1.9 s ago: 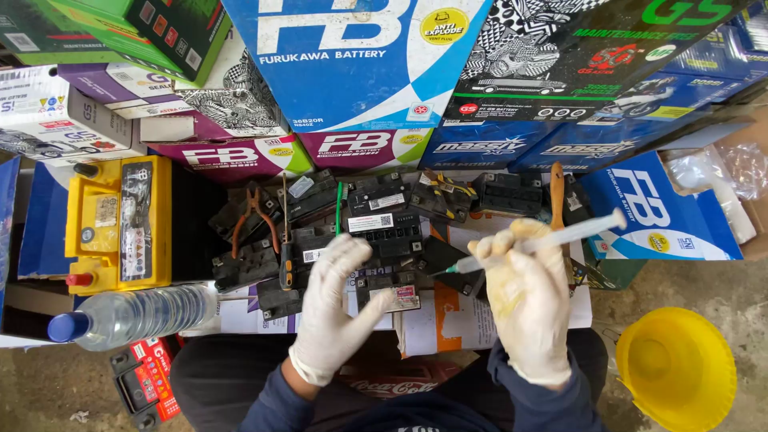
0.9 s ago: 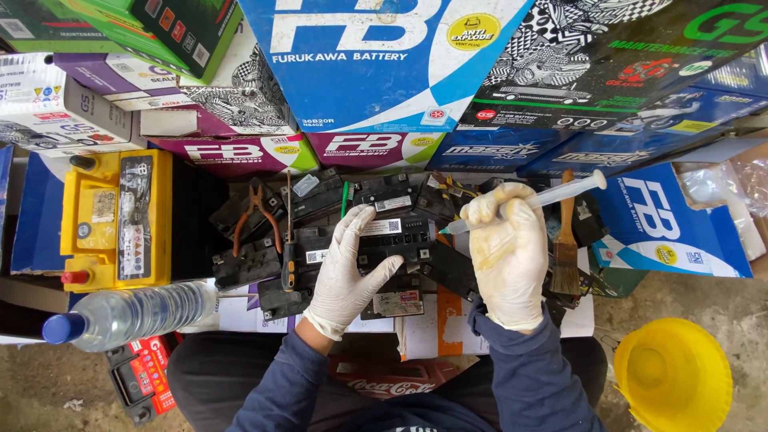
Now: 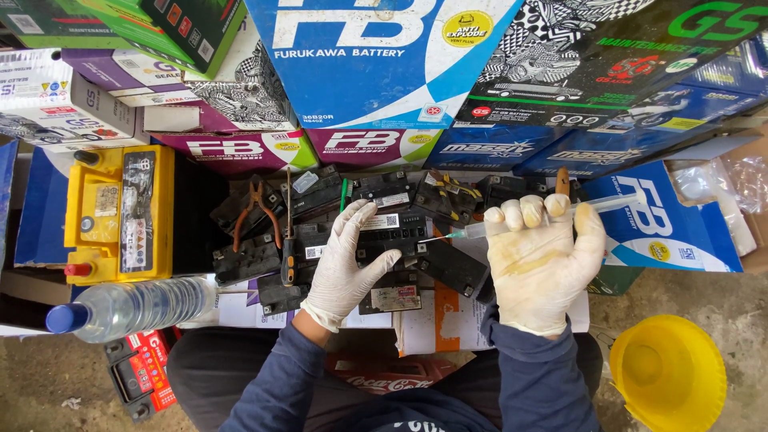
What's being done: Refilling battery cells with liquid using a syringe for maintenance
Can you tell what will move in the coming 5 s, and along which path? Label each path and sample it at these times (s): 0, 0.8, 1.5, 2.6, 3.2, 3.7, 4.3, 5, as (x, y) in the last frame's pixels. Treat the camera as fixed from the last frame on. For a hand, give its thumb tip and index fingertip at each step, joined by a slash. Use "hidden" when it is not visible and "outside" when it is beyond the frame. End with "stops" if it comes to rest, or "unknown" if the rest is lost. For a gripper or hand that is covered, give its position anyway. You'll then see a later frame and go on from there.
clear plastic syringe with green needle hub: (540, 217) (531, 212) (523, 212) (513, 208) (511, 214) (515, 218) stops
right hand: (589, 208)/(556, 212) (584, 204)/(523, 227) (567, 202)/(514, 230) (599, 201)/(509, 225) (598, 216)/(507, 230) (597, 214)/(512, 237) (602, 221)/(503, 229) (601, 226)/(503, 237)

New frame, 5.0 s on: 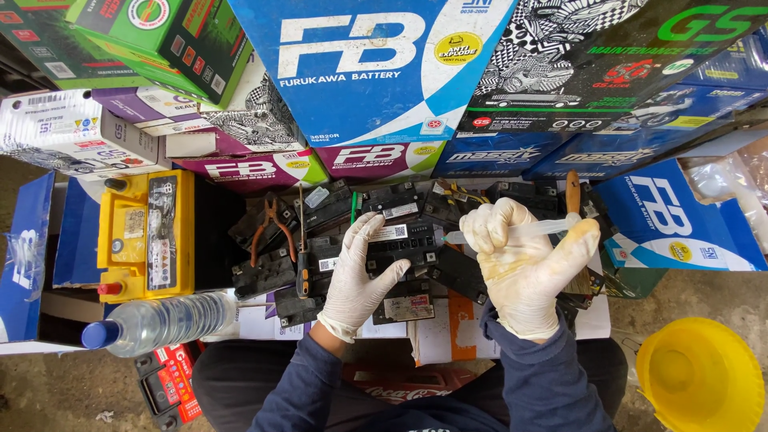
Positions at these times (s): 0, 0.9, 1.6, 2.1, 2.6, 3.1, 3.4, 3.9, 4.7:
clear plastic syringe with green needle hub: (514, 230) (497, 231) (490, 234) (485, 234) (483, 234) (482, 234) (480, 233) (477, 233) (474, 233)
right hand: (597, 234)/(504, 246) (580, 230)/(497, 253) (556, 219)/(490, 248) (546, 218)/(484, 239) (537, 218)/(481, 237) (535, 217)/(482, 235) (541, 214)/(481, 229) (534, 212)/(480, 227) (523, 214)/(480, 226)

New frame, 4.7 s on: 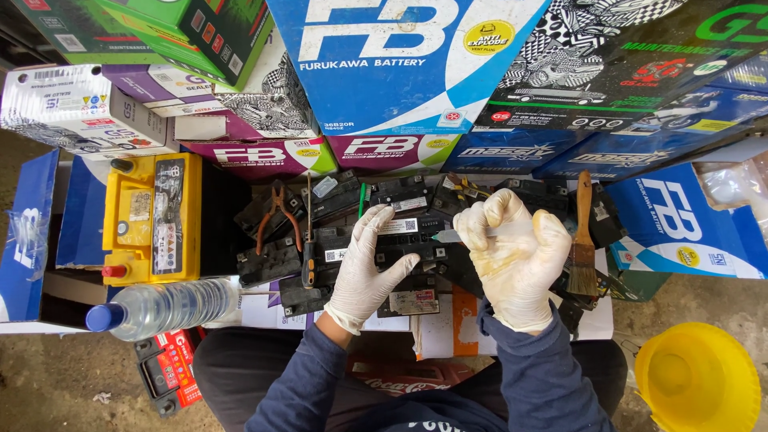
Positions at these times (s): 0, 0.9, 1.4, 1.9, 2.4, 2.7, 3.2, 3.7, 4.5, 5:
right hand: (547, 213)/(499, 224) (488, 205)/(462, 176) (569, 201)/(486, 229) (559, 199)/(490, 228) (552, 196)/(490, 223) (547, 195)/(489, 223) (538, 197)/(491, 223) (532, 198)/(492, 225) (527, 201)/(496, 226) (525, 202)/(498, 225)

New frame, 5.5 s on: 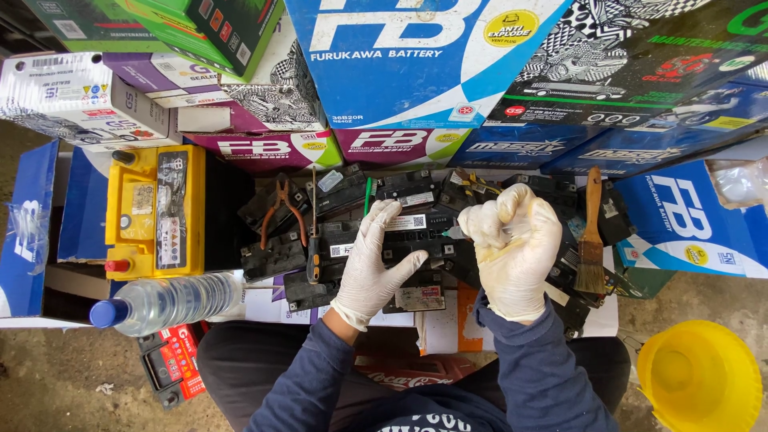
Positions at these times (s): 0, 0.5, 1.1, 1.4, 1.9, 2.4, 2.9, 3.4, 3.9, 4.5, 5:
clear plastic syringe with green needle hub: (493, 226) (493, 225) (487, 223) (477, 218) (486, 217) (494, 221) (497, 221) (497, 220) (496, 219) (491, 217) (491, 214)
right hand: (532, 200)/(511, 220) (528, 197)/(512, 214) (522, 195)/(506, 206) (490, 202)/(471, 175) (553, 195)/(482, 190) (541, 190)/(500, 206) (539, 190)/(507, 204) (536, 191)/(511, 203) (525, 189)/(511, 201) (516, 187)/(506, 199) (509, 185)/(507, 192)

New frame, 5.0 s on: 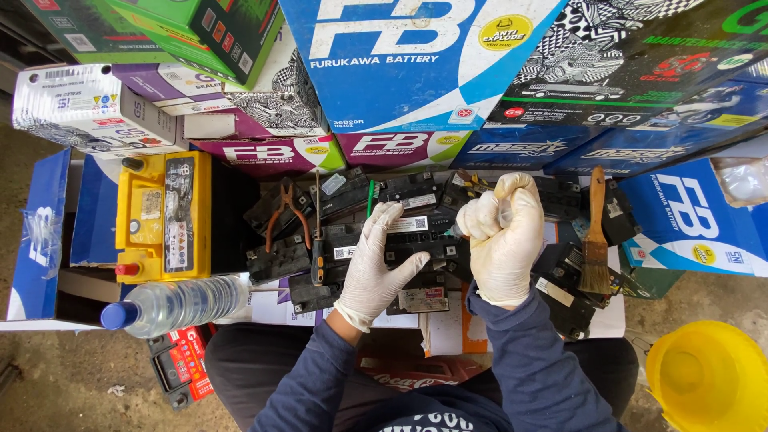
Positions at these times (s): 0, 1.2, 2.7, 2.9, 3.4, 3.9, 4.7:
clear plastic syringe with green needle hub: (490, 217) (483, 208) (489, 203) (488, 197) (487, 199) (492, 201) (489, 210)
right hand: (508, 188)/(505, 194) (493, 205)/(477, 186) (507, 191)/(485, 177) (508, 185)/(485, 171) (514, 180)/(483, 167) (522, 182)/(484, 179) (508, 193)/(479, 210)

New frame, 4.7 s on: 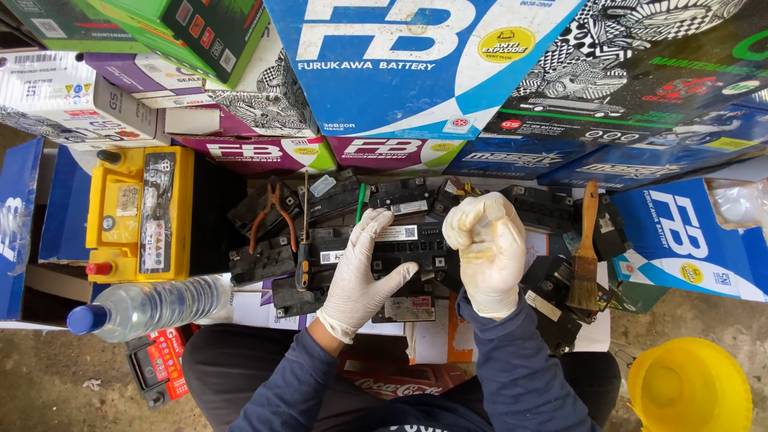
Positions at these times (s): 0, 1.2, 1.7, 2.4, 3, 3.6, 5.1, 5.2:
clear plastic syringe with green needle hub: (480, 229) (484, 232) (490, 231) (488, 234) (483, 233) (488, 236) (518, 260) (542, 283)
right hand: (500, 214)/(470, 229) (504, 214)/(475, 235) (515, 220)/(482, 238) (532, 225)/(497, 236) (527, 219)/(486, 234) (523, 220)/(491, 228) (520, 267)/(512, 238) (557, 292)/(544, 263)

